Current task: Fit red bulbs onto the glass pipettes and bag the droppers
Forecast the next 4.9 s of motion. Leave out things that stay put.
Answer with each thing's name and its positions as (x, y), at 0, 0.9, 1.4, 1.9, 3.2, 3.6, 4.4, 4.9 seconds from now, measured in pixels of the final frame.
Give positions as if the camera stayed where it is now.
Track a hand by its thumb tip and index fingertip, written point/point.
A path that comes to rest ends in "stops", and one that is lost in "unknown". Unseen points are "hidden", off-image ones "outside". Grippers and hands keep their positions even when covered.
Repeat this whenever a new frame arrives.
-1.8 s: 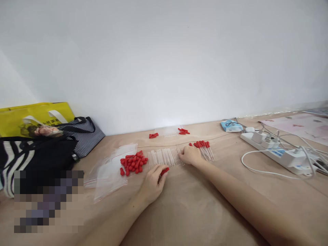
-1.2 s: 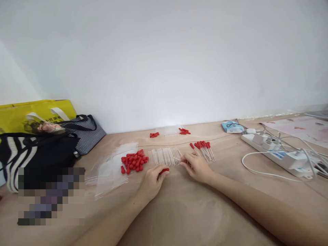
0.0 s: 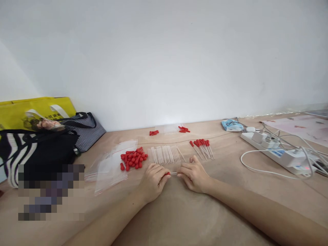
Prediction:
glass pipette: (181, 153) (181, 153) (181, 153) (181, 153) (182, 148) (191, 155) (180, 166) (176, 169)
left hand: (170, 174)/(170, 177) (169, 174)/(170, 176) (165, 172)/(167, 158) (166, 174)/(169, 170) (140, 159)/(137, 159) (137, 160)/(136, 160) (167, 173)/(170, 173) (167, 171)/(170, 172)
right hand: (180, 173)/(179, 176) (178, 173)/(176, 174) (196, 148)/(196, 147) (197, 148)/(197, 149) (187, 152)/(185, 147) (194, 159)/(190, 156) (185, 167)/(182, 168) (182, 171)/(178, 171)

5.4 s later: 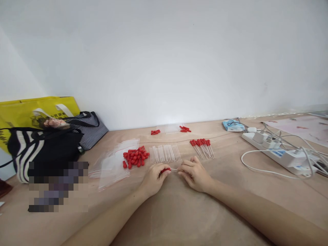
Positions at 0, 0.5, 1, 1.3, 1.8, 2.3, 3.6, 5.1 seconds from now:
red rubber bulb: (167, 169) (167, 174) (168, 176) (167, 172) (197, 141) hidden hidden hidden
glass pipette: (176, 170) (176, 173) (176, 175) (174, 173) (200, 147) hidden hidden hidden
pile of red rubber bulbs: (136, 157) (136, 157) (136, 157) (136, 157) (136, 157) (136, 157) (136, 157) (150, 154)
left hand: (169, 171)/(172, 173) (172, 174)/(172, 179) (172, 175)/(172, 181) (169, 172)/(171, 174) (168, 172)/(170, 166) (168, 172)/(170, 172) (168, 163)/(167, 154) (157, 159)/(155, 149)
right hand: (181, 172)/(178, 174) (180, 172)/(178, 175) (177, 173)/(177, 177) (178, 174)/(175, 174) (202, 147)/(201, 145) (198, 148)/(197, 148) (169, 158)/(166, 151) (179, 156)/(176, 150)

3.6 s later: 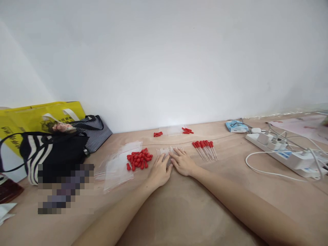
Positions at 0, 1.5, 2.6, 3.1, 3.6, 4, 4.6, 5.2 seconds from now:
red rubber bulb: hidden hidden hidden hidden (151, 147) (160, 152) (167, 171) (166, 171)
glass pipette: hidden hidden hidden hidden hidden (191, 143) (177, 168) (176, 172)
pile of red rubber bulbs: (139, 159) (154, 156) (152, 158) stops
row of glass pipettes: (169, 153) (175, 156) stops
left hand: (171, 165)/(170, 156) (160, 161)/(158, 150) (156, 146)/(154, 146) (153, 146)/(152, 149) (151, 142)/(150, 147) (162, 154)/(162, 153) (169, 173)/(171, 171) (169, 172)/(170, 174)
right hand: (172, 160)/(169, 153) (182, 158)/(179, 152) (194, 149)/(197, 153) (193, 152)/(197, 155) (194, 151)/(197, 154) (193, 145)/(192, 148) (185, 170)/(178, 169) (183, 176)/(178, 175)

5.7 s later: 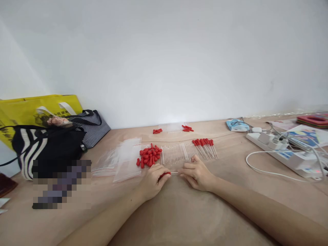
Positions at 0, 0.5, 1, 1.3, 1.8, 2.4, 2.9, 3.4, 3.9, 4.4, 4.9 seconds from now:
red rubber bulb: (167, 174) (168, 176) (167, 172) (181, 142) (201, 141) hidden hidden hidden hidden hidden hidden
glass pipette: (176, 173) (176, 175) (174, 172) (190, 149) (205, 147) hidden hidden hidden hidden hidden hidden
red rubber bulb: hidden hidden hidden hidden hidden hidden hidden (157, 139) (166, 170) (167, 171) (168, 174)
glass pipette: hidden hidden hidden hidden hidden hidden hidden (182, 162) (178, 167) (177, 170) (177, 174)
left hand: (170, 174)/(171, 178) (171, 177)/(171, 181) (170, 174)/(171, 177) (164, 169)/(162, 154) (166, 172)/(167, 169) (163, 168)/(164, 166) (153, 144)/(150, 147) (156, 141)/(155, 143) (167, 171)/(170, 168) (169, 172)/(171, 171) (171, 175)/(172, 178)
right hand: (183, 174)/(179, 176) (180, 175)/(179, 179) (179, 175)/(176, 177) (194, 154)/(189, 151) (204, 147)/(204, 145) (198, 150)/(198, 151) (193, 153)/(195, 156) (188, 165)/(184, 163) (185, 170)/(182, 170) (183, 174)/(181, 175) (182, 176)/(181, 178)

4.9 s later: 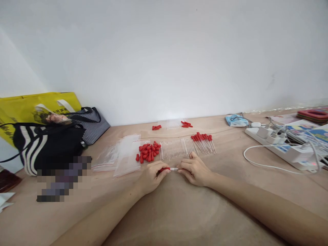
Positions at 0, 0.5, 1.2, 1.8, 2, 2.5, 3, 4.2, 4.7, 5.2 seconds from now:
red rubber bulb: (166, 169) (166, 174) (168, 171) (192, 136) (195, 137) hidden hidden hidden hidden hidden
glass pipette: (175, 169) (175, 172) (175, 170) (197, 145) (200, 144) hidden hidden hidden hidden hidden
red rubber bulb: hidden hidden hidden hidden hidden hidden hidden (148, 157) (166, 166) (168, 165)
left hand: (169, 170)/(170, 172) (171, 174)/(171, 177) (171, 173)/(172, 175) (166, 168)/(168, 157) (168, 170)/(170, 166) (168, 171)/(170, 170) (168, 171)/(170, 170) (148, 153)/(150, 148) (168, 168)/(169, 168) (171, 167)/(174, 167)
right hand: (180, 170)/(179, 172) (178, 171)/(178, 175) (177, 171)/(177, 172) (196, 143)/(195, 141) (198, 142)/(199, 140) (197, 143)/(198, 144) (197, 147)/(199, 149) (185, 168)/(189, 169) (181, 169)/(183, 169) (181, 166)/(183, 168)

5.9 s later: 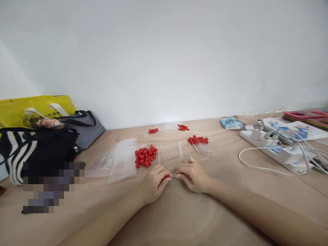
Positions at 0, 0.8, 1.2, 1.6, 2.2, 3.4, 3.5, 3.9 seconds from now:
red rubber bulb: (167, 176) (166, 175) (197, 134) (205, 141) hidden hidden hidden hidden
glass pipette: (174, 176) (172, 175) (203, 142) (209, 147) hidden hidden hidden hidden
red rubber bulb: hidden hidden hidden hidden (140, 158) (166, 173) (166, 174) (167, 169)
left hand: (170, 177)/(170, 181) (168, 175)/(169, 179) (162, 173)/(164, 167) (163, 174)/(165, 173) (146, 157)/(142, 158) (161, 173)/(161, 173) (164, 176)/(165, 170) (169, 171)/(171, 172)
right hand: (178, 175)/(181, 179) (176, 177)/(175, 179) (201, 143)/(198, 145) (204, 144)/(203, 145) (190, 148)/(192, 151) (185, 164)/(183, 164) (185, 166)/(180, 164) (183, 169)/(179, 169)

